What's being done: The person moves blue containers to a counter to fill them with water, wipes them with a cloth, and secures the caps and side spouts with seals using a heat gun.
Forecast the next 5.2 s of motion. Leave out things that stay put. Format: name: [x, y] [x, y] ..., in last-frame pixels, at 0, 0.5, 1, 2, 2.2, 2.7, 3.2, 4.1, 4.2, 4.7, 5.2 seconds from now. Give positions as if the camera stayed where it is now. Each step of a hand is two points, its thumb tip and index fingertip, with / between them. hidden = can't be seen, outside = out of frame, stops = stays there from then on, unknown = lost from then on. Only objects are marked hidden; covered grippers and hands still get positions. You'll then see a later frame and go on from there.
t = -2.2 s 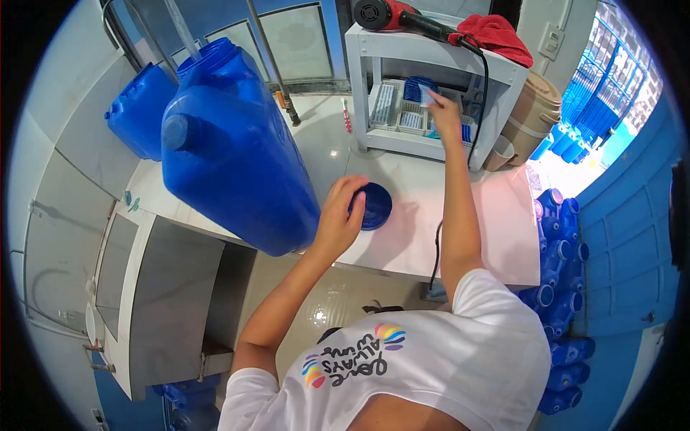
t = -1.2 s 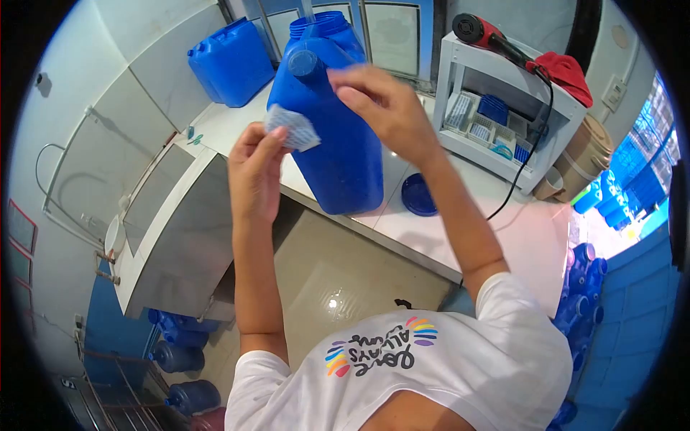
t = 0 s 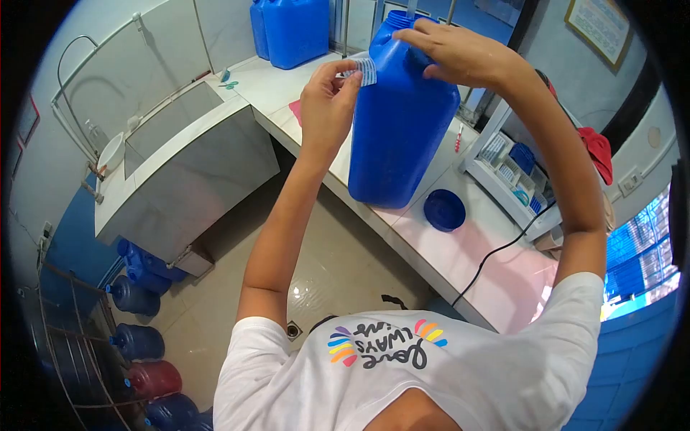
red and black heat gun: [544, 84] [544, 84] [544, 84] [541, 88] [539, 87] [600, 125] [532, 167] [533, 170] [544, 170] [531, 163] [587, 107]
printed clear plastic shrink seal: [361, 72] [367, 71] [384, 60] [432, 60] [431, 57] [421, 55] stops
left hand: [362, 74]/[359, 66] [362, 74]/[361, 67] [378, 64]/[381, 56] [444, 53]/[450, 57] [445, 65]/[442, 59] [443, 69]/[441, 31] [436, 76]/[406, 28] [417, 97]/[393, 44] [417, 97]/[394, 44] [426, 71]/[410, 31] [450, 62]/[430, 42]
right hand: [427, 67]/[431, 51] [408, 54]/[432, 50] [409, 65]/[427, 51] [551, 104]/[550, 100] [553, 102]/[553, 100] [592, 135]/[580, 134] [527, 204]/[516, 186] [519, 208]/[515, 192] [531, 210]/[524, 193] [528, 204]/[515, 185] [587, 126]/[589, 123]

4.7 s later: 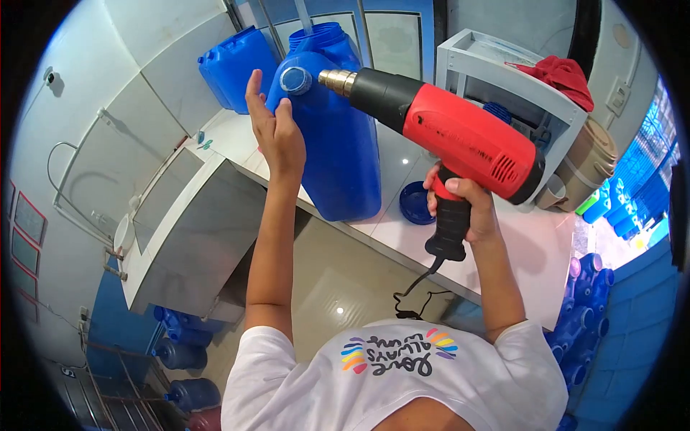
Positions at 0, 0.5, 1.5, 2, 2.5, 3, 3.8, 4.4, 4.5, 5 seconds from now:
red and black heat gun: [453, 131] [523, 34] [521, 57] stops
printed clear plastic shrink seal: [295, 80] [295, 80] [295, 80] [231, 75] [231, 49] hidden hidden hidden hidden hidden
small clear plastic shrink seal: hidden hidden hidden hidden hidden hidden hidden [480, 135] [479, 137] [420, 143]
left hand: [288, 100]/[261, 71] [318, 72]/[293, 65] [391, 158]/[335, 155] [283, 146]/[250, 145] [256, 104]/[264, 100] [284, 77]/[296, 76] [296, 123]/[300, 117] [317, 136]/[310, 136] [347, 144]/[333, 134] [417, 137]/[417, 142]
right hand: [453, 184]/[437, 166] [528, 55]/[532, 50] [385, 35]/[370, 43] [371, 80]/[365, 84] [328, 108]/[352, 105] [287, 124]/[314, 111] [354, 146]/[360, 144] [484, 136]/[483, 129] [482, 139]/[483, 135] [421, 145]/[417, 136]

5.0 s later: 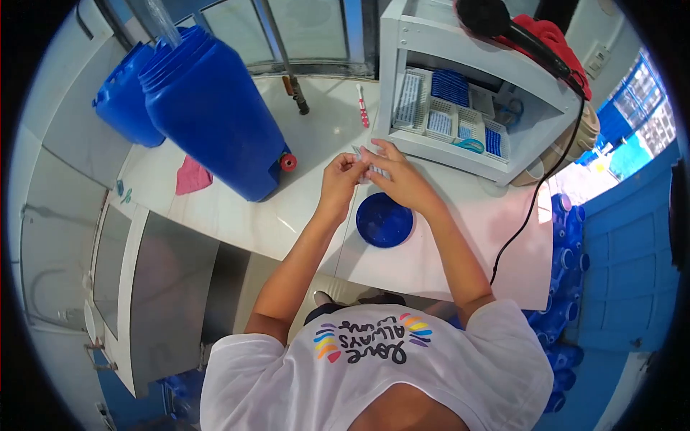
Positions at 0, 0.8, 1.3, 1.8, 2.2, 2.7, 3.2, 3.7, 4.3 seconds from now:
red and black heat gun: [498, 26] [498, 26] [491, 18] [493, 15] [583, 36] [378, 176] [356, 161] [356, 174] [467, 92]
small clear plastic shrink seal: [372, 165] [288, 186] [286, 162] stops
left hand: [367, 158]/[366, 163] [290, 189]/[292, 192] [291, 170]/[290, 164] [302, 169]/[303, 167] [305, 175]/[302, 171] [275, 170]/[284, 161] [278, 173]/[285, 163] [275, 177]/[284, 166] [276, 176]/[284, 169]
right hand: [374, 170]/[365, 156] [369, 135]/[367, 127] [526, 41]/[526, 25] [500, 31]/[507, 24] [594, 75]/[575, 76] [377, 218]/[373, 210] [350, 195]/[350, 194] [353, 205]/[352, 203] [448, 147]/[442, 145]

